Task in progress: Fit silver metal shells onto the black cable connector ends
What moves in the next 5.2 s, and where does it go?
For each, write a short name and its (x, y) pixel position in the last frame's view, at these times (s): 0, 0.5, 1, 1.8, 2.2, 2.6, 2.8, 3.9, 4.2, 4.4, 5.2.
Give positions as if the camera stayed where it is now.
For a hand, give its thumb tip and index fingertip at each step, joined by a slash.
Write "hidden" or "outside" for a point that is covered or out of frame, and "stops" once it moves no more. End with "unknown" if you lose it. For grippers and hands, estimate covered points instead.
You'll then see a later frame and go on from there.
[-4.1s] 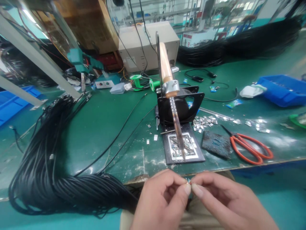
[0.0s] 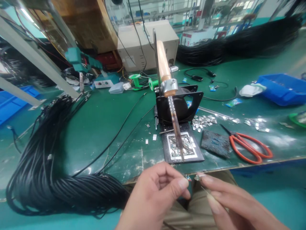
black cable with connector end: (187, 179) (186, 176) (185, 173) (184, 172) (183, 171) (183, 170) (183, 169) (182, 165) (181, 163) stops
small silver metal shell: hidden hidden hidden (188, 171) (187, 170) (187, 168) (187, 168) (186, 164) (185, 162) stops
thin solder wire: hidden hidden hidden (192, 179) (191, 178) (191, 177) (191, 176) (189, 170) (188, 168) stops
left hand: (191, 177)/(186, 187) (192, 176)/(183, 185) (190, 172)/(181, 182) (188, 169)/(180, 179) (189, 167)/(182, 178) (187, 167)/(181, 177) (188, 165)/(181, 174) (184, 161)/(178, 172) (182, 161)/(176, 170) stops

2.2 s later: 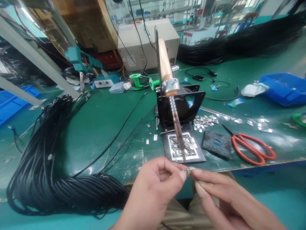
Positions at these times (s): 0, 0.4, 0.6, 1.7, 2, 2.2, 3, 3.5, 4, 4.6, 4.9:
black cable with connector end: (185, 172) (185, 171) (185, 170) (183, 166) stops
small silver metal shell: (189, 171) (189, 169) (189, 169) (187, 164) stops
thin solder wire: (193, 179) (193, 178) (193, 177) (190, 171) stops
left hand: (190, 169)/(183, 179) (189, 168)/(182, 178) (190, 166)/(182, 175) (186, 162)/(179, 173) (184, 161)/(177, 171) stops
right hand: (195, 189)/(194, 184) (202, 188)/(195, 189) (201, 185)/(195, 186) (199, 180)/(195, 181) (198, 177)/(193, 178) stops

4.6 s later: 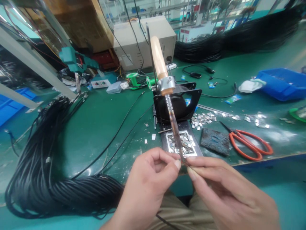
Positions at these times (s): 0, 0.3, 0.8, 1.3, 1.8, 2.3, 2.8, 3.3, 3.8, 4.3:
black cable with connector end: (180, 162) (180, 163) (180, 163) (180, 164) (181, 167) (185, 178) (184, 177) (185, 180) (186, 181) (187, 182)
small silver metal shell: (184, 161) (184, 162) (184, 161) (184, 163) (185, 165) (189, 177) (189, 176) (190, 180) stops
thin solder wire: (187, 166) (187, 167) (187, 166) (187, 168) (189, 171) (193, 171) stops
left hand: (181, 159)/(176, 170) (180, 160)/(176, 170) (181, 160)/(177, 170) (181, 160)/(176, 170) (182, 165)/(178, 175) (186, 179)/(185, 189) (183, 178)/(184, 186) (187, 179)/(186, 189) (192, 181)/(187, 192) (190, 182)/(186, 189)
right hand: (193, 173)/(190, 178) (194, 174)/(190, 178) (192, 173)/(189, 177) (192, 174)/(189, 178) (196, 177)/(193, 181) (198, 170)/(196, 180) (194, 175)/(196, 187) (194, 177)/(199, 191) (196, 181)/(201, 190) (196, 181)/(201, 191)

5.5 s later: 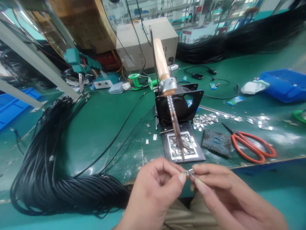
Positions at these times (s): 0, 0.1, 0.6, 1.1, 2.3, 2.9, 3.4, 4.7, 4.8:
black cable with connector end: (185, 174) (185, 172) (184, 168) (183, 166) (183, 164) stops
small silver metal shell: (190, 172) (190, 170) (189, 166) (187, 164) (187, 161) stops
thin solder wire: (193, 177) (192, 175) (190, 173) (188, 170) (187, 167) stops
left hand: (189, 174)/(182, 182) (189, 173)/(182, 182) (188, 169)/(180, 176) (186, 165)/(179, 174) (186, 162)/(179, 173) (185, 160)/(178, 171) stops
right hand: (192, 182)/(196, 181) (196, 182)/(196, 183) (196, 180)/(194, 180) (190, 172)/(192, 171) (194, 173)/(193, 178) (195, 171)/(193, 176) (194, 174)/(192, 178) stops

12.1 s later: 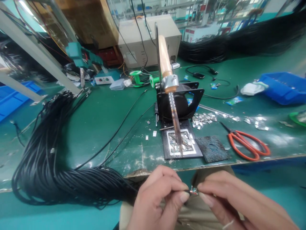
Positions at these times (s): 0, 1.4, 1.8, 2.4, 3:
left hand: (183, 192)/(190, 199) (186, 194)/(192, 204) (185, 193)/(191, 200) (185, 191)/(192, 198) (193, 193)/(198, 202)

